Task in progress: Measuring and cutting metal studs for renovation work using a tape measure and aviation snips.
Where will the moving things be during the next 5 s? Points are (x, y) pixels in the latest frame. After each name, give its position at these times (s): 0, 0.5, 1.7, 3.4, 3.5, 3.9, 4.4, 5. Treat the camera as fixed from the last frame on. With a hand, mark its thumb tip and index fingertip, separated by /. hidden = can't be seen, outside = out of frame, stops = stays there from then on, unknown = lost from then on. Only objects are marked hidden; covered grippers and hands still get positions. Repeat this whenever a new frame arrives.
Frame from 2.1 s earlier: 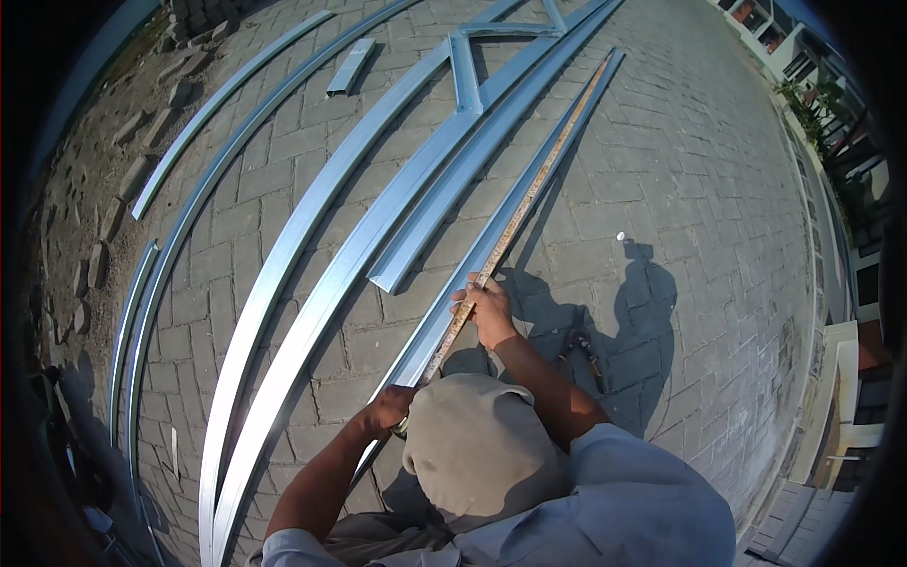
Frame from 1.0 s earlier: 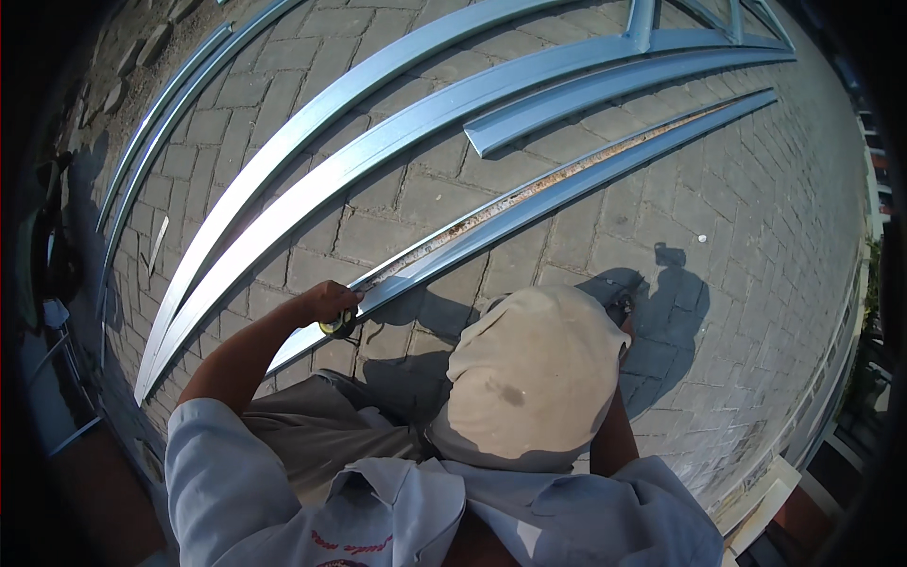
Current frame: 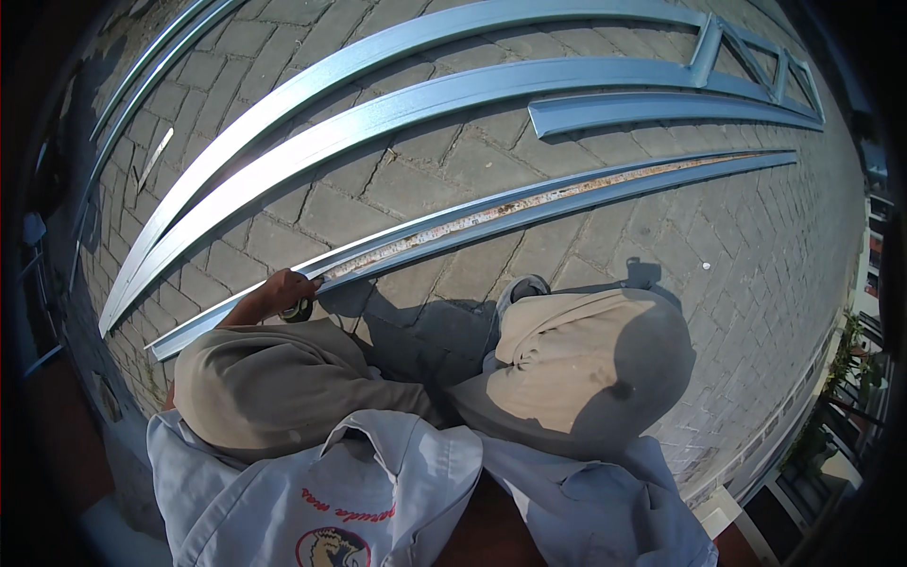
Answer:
aviation snips with yellow and black handles: hidden hidden (576, 250) (550, 233) (551, 233) (546, 228) (552, 237) (571, 257)
galvanized metal C-channel stud: (496, 221) (496, 221) (496, 221) (496, 221) (496, 221) (496, 221) (496, 221) (528, 193)
right hand: (572, 308)/(591, 291) (580, 291)/(594, 277) (565, 284)/(578, 262) (549, 269)/(565, 243) (548, 268)/(565, 243) (541, 270)/(556, 255) (556, 279)/(564, 270) (609, 203)/(597, 207)

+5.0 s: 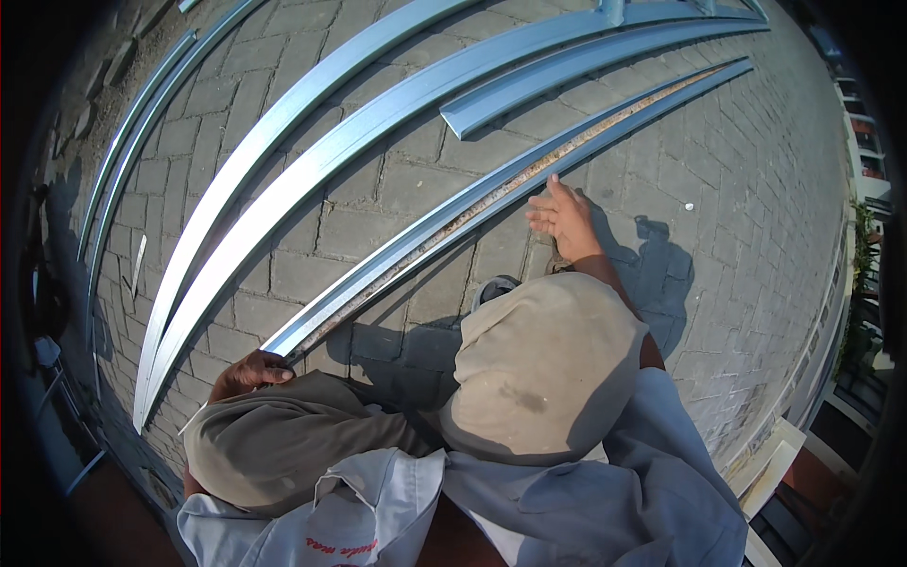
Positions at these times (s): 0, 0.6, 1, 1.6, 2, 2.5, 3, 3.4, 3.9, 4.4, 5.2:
yellow and black tape measure: (279, 371) (308, 353) (303, 360) hidden hidden hidden hidden hidden hidden hidden hidden
aviation snips with yellow and black handles: (537, 245) (561, 260) (561, 260) (561, 260) (561, 260) (583, 241) (509, 143) (497, 176) (518, 194) (503, 217) (512, 241)
galvanized metal C-channel stud: (475, 196) (526, 164) (400, 265) (400, 265) (400, 265) (400, 265) (400, 265) (400, 265) (400, 265) (400, 265) (478, 209)
left hand: (289, 378)/(293, 375) (318, 352)/(319, 344) (319, 372)/(317, 357) (312, 430)/(305, 424) (309, 422)/(303, 417) (225, 281)/(219, 258) (484, 183)/(488, 192) (511, 209)/(499, 197) (489, 218)/(470, 211) (526, 256)/(519, 234) (417, 272)/(401, 235)
right hand: (551, 179)/(545, 186) (595, 130)/(587, 129) (586, 149)/(571, 149) (557, 253)/(563, 246) (579, 282)/(587, 275) (610, 278)/(618, 268) (542, 189)/(552, 183) (501, 251)/(515, 178) (516, 261)/(507, 229) (501, 269)/(504, 229) (520, 288)/(531, 259)

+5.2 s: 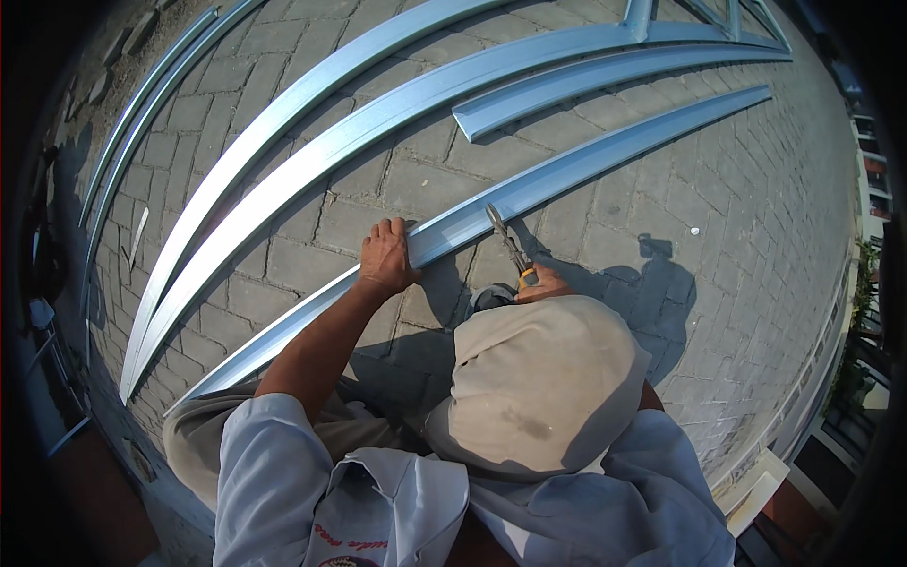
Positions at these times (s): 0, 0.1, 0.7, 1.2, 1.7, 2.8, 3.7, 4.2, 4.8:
aviation snips with yellow and black handles: (513, 249) (513, 250) (502, 242) (499, 240) (504, 250) (506, 249) (508, 251) (518, 268) (495, 256)
galvanized metal C-channel stud: (482, 214) (484, 216) (478, 202) (476, 200) (481, 206) (483, 209) (481, 209) (464, 197) (461, 205)
left hand: (414, 272)/(401, 233) (416, 275)/(405, 234) (404, 262)/(395, 223) (406, 263)/(394, 223) (399, 253)/(397, 234) (402, 249)/(401, 239) (399, 274)/(403, 244) (381, 268)/(393, 246) (384, 276)/(394, 251)
right hand: (516, 297)/(530, 269) (516, 300)/(528, 268) (510, 293)/(518, 265) (511, 285)/(517, 264) (506, 300)/(520, 280) (513, 296)/(514, 274) (512, 298)/(519, 280) (532, 313)/(526, 302) (501, 299)/(515, 287)

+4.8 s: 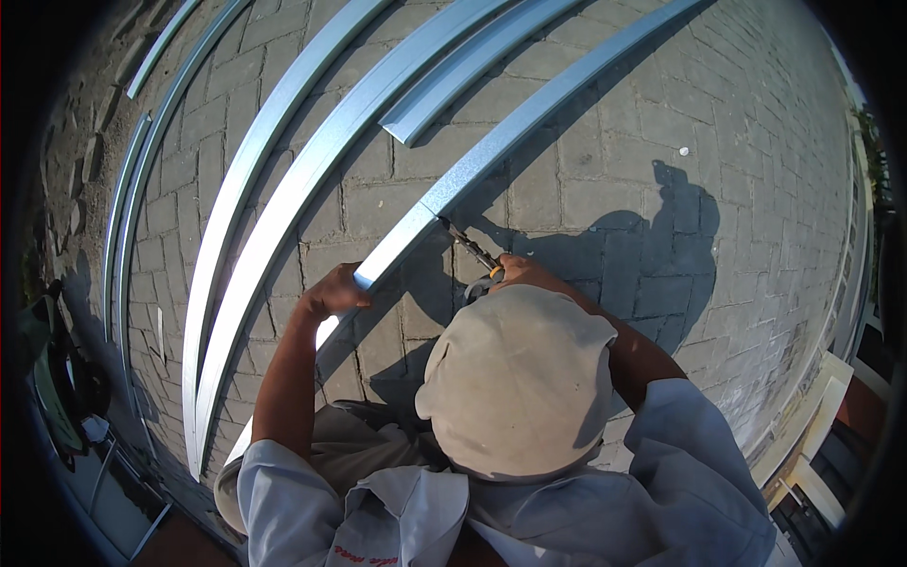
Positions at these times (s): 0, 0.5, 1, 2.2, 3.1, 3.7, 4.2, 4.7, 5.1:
galvanized metal C-channel stud: (429, 208) (427, 207) (423, 195) (262, 206) (246, 283) (376, 231) (366, 238) (311, 201) (333, 213)
left hand: (370, 306)/(377, 277) (365, 305)/(376, 270) (361, 298)/(365, 279) (229, 260)/(216, 201) (110, 459)/(107, 427) (354, 37)/outside (273, 30)/outside (114, 410)/(111, 399) (92, 399)/(91, 387)
right hand: (491, 292)/(505, 273) (490, 289)/(496, 272) (488, 265)/(491, 269) (427, 127)/(361, 72) (415, 184)/(371, 107) (402, 211)/(388, 186) (400, 215)/(378, 186) (402, 154)/(370, 124) (414, 183)/(393, 151)

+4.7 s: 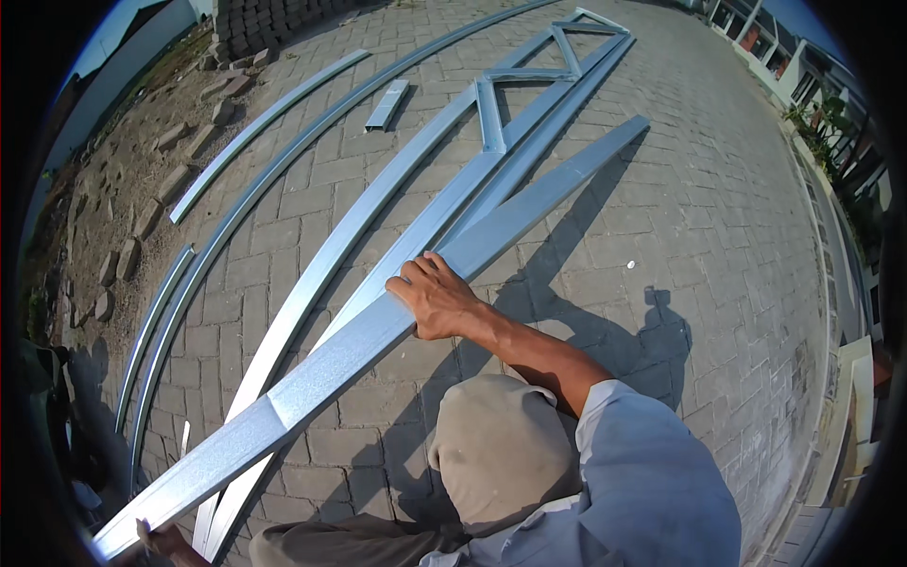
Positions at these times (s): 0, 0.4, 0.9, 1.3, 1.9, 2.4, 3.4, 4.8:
galvanized metal C-channel stud: (354, 347) (372, 357) (442, 333) (380, 367) (364, 364) (341, 379) (353, 342) (461, 317)
left hand: (131, 480)/(129, 471) (113, 458)/(113, 449) (425, 245)/(411, 185) (244, 220)/(226, 155) (168, 508)/(167, 500) (59, 338)/(66, 317) (71, 431)/(70, 411) (259, 217)/(213, 159)
right hand: (423, 312)/(401, 292) (431, 333)/(415, 311) (414, 366)/(408, 352) (412, 345)/(400, 325) (431, 328)/(411, 307) (416, 341)/(402, 321) (436, 305)/(410, 277) (440, 354)/(417, 332)

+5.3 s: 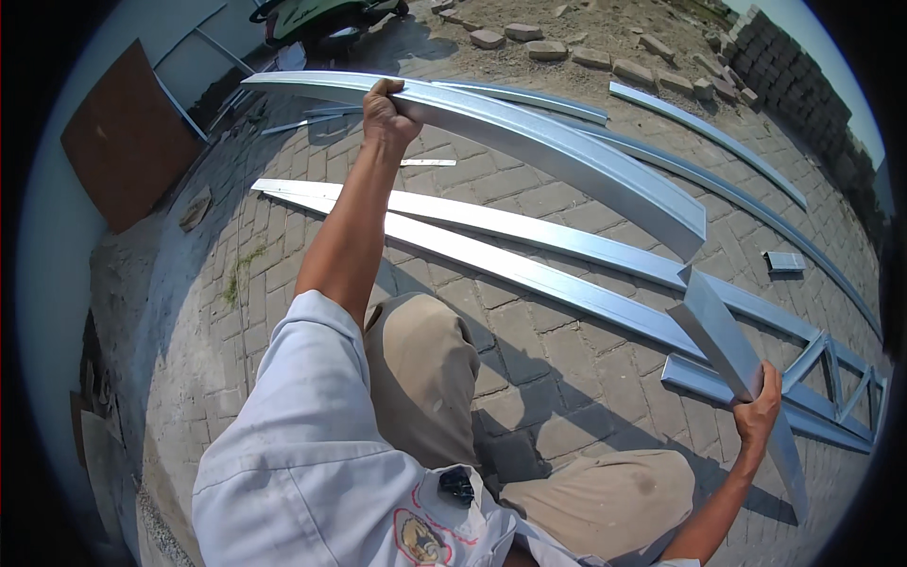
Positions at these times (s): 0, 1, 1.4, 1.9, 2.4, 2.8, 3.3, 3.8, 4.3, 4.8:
aviation snips with yellow and black handles: hidden hidden hidden (598, 496) (598, 496) (598, 496) (635, 496) (676, 492) (715, 339) (698, 325)
galvanized metal C-channel stud: (737, 361) (686, 455) (676, 455) (662, 445) (672, 438) (672, 438) (691, 429) (710, 359) (708, 335) (699, 323)
galvanized metal stud offcut: (475, 120) (477, 209) (497, 204) (492, 181) stops
left hand: (400, 78)/(401, 77) (468, 179)/(462, 186) (481, 165)/(476, 177) (554, 167)/(551, 165) (586, 338)/(592, 325) (587, 387)/(571, 408) (595, 379)/(595, 381) (680, 324)/(676, 296) (697, 349)/(701, 310) (694, 354)/(702, 313)
right hand: (742, 393)/(761, 362) (663, 449)/(680, 417) (654, 447)/(670, 418) (654, 429)/(655, 412) (661, 477)/(682, 472) (561, 519)/(600, 520) (572, 523)/(590, 519) (632, 527)/(654, 516) (746, 394)/(752, 323) (743, 349)/(731, 297)

